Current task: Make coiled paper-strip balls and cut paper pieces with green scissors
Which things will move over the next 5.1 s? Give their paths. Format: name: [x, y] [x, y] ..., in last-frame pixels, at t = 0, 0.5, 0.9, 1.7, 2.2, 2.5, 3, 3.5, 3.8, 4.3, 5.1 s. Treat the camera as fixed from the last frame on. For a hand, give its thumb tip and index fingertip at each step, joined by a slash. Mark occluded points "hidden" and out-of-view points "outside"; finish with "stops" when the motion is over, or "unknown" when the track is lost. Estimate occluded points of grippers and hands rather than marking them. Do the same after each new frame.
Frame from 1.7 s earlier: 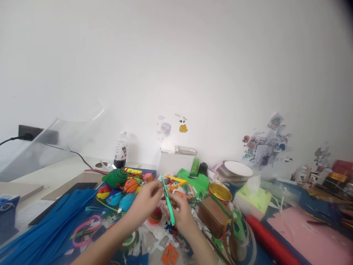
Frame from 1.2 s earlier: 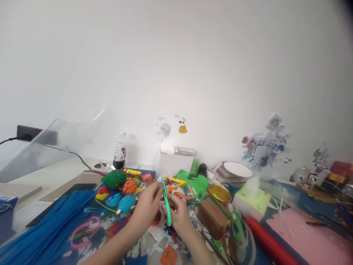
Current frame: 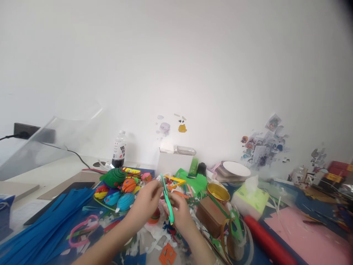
green scissors: [167, 199] [167, 200] [168, 199] [167, 200] [168, 200] [168, 200] [167, 199] [166, 197] [167, 194] [179, 207] [173, 226]
left hand: [162, 187]/[160, 195] [162, 187]/[159, 195] [162, 187]/[161, 194] [163, 187]/[160, 195] [162, 182]/[163, 187] [168, 185]/[171, 180] [168, 185]/[171, 181] [162, 184]/[163, 187] [161, 183]/[161, 189] [178, 221]/[178, 224] [162, 232]/[162, 234]
right hand: [161, 205]/[160, 202] [162, 204]/[161, 204] [163, 203]/[162, 202] [164, 204]/[163, 203] [164, 204]/[162, 202] [163, 204]/[163, 207] [161, 205]/[162, 208] [164, 201]/[160, 210] [169, 195]/[166, 212] [188, 213]/[182, 222] [178, 233]/[169, 230]

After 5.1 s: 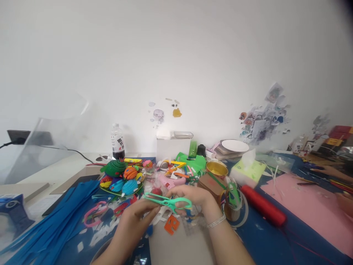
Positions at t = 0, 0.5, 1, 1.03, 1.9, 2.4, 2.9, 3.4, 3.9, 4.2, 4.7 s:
green scissors: [170, 202] [171, 205] [171, 213] [171, 213] [172, 211] [172, 188] [177, 167] [175, 170] [183, 165] [183, 165] [180, 167]
tiny white paper cutout: hidden [164, 214] [164, 226] [164, 227] [165, 250] [164, 251] [164, 251] [164, 251] [164, 251] [164, 251] hidden
left hand: [161, 209]/[162, 210] [165, 221]/[166, 225] [165, 246]/[167, 256] [165, 249]/[167, 258] [161, 239]/[165, 247] [154, 221]/[157, 227] [157, 172]/[156, 168] [162, 184]/[161, 185] [159, 198]/[164, 200] [153, 214]/[154, 218] [155, 193]/[156, 199]
right hand: [174, 208]/[166, 207] [178, 211]/[169, 210] [177, 223]/[171, 216] [177, 222]/[171, 216] [178, 216]/[170, 214] [178, 194]/[170, 189] [173, 176]/[171, 164] [169, 176]/[170, 171] [177, 168]/[177, 164] [177, 167]/[177, 163] [174, 170]/[173, 167]

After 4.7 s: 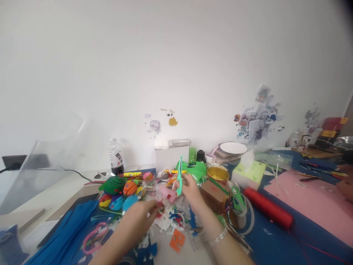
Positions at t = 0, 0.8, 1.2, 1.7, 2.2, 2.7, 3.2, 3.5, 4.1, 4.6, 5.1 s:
green scissors: [180, 177] [167, 188] [162, 196] [158, 202] stops
tiny white paper cutout: [161, 207] [161, 197] [153, 191] [151, 194] [149, 193] [150, 193] [149, 196] [150, 193] [151, 195] stops
left hand: [157, 208]/[158, 214] [164, 200]/[163, 194] [154, 192]/[155, 202] [153, 192]/[149, 206] [152, 193]/[148, 205] [153, 192]/[148, 204] [153, 194]/[142, 206] [155, 192]/[153, 202] [154, 193]/[149, 207] [153, 197]/[143, 209] [155, 196]/[151, 203]
right hand: [174, 180]/[173, 177] [163, 197]/[162, 183] [156, 205]/[154, 196] [152, 213]/[150, 207] [153, 213]/[150, 206] [153, 214]/[151, 208] [153, 213]/[152, 211] [153, 210]/[151, 204] [157, 212]/[152, 207] [157, 217]/[155, 213] [157, 212]/[155, 209]

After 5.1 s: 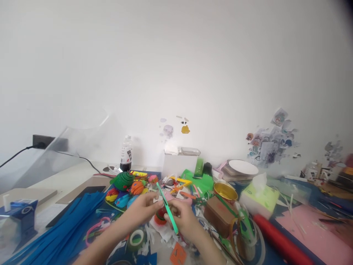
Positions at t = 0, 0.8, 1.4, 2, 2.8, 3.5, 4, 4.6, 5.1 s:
left hand: [167, 199]/[160, 206] [164, 196]/[158, 207] [166, 199]/[153, 209] [163, 196]/[160, 206] [160, 201]/[154, 208] [161, 199]/[160, 207] [160, 198]/[156, 208] [161, 198]/[162, 204] [161, 198]/[158, 209]
right hand: [164, 217]/[162, 213] [160, 217]/[158, 209] [161, 222]/[162, 218] [159, 217]/[159, 212] [161, 220]/[158, 214] [157, 217]/[158, 211] stops

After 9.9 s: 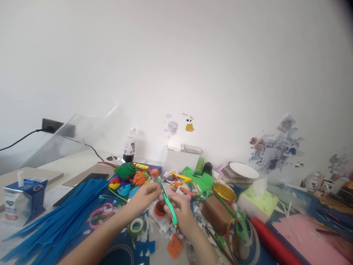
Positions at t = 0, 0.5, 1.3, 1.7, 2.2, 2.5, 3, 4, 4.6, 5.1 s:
green scissors: [168, 200] [167, 200] [200, 196] [203, 195] [196, 206] [193, 212] [192, 217] [194, 220] stops
tiny white paper cutout: [162, 189] [161, 188] hidden hidden outside outside outside hidden hidden hidden
large thin white tape roll: [117, 258] [117, 258] [117, 258] [117, 258] [117, 258] [117, 258] [117, 258] [117, 258] [116, 250] [116, 245]
left hand: [164, 189]/[155, 197] [164, 188]/[155, 197] [162, 263]/outside outside outside/[149, 264] [152, 233]/[139, 242] [126, 216]/[113, 221] unknown
right hand: [161, 207]/[160, 207] [160, 208]/[159, 208] [196, 199]/[198, 191] [199, 198]/[201, 190] [201, 212]/[198, 204] [199, 219]/[194, 217] [195, 219]/[191, 218] [200, 207]/[195, 207] unknown

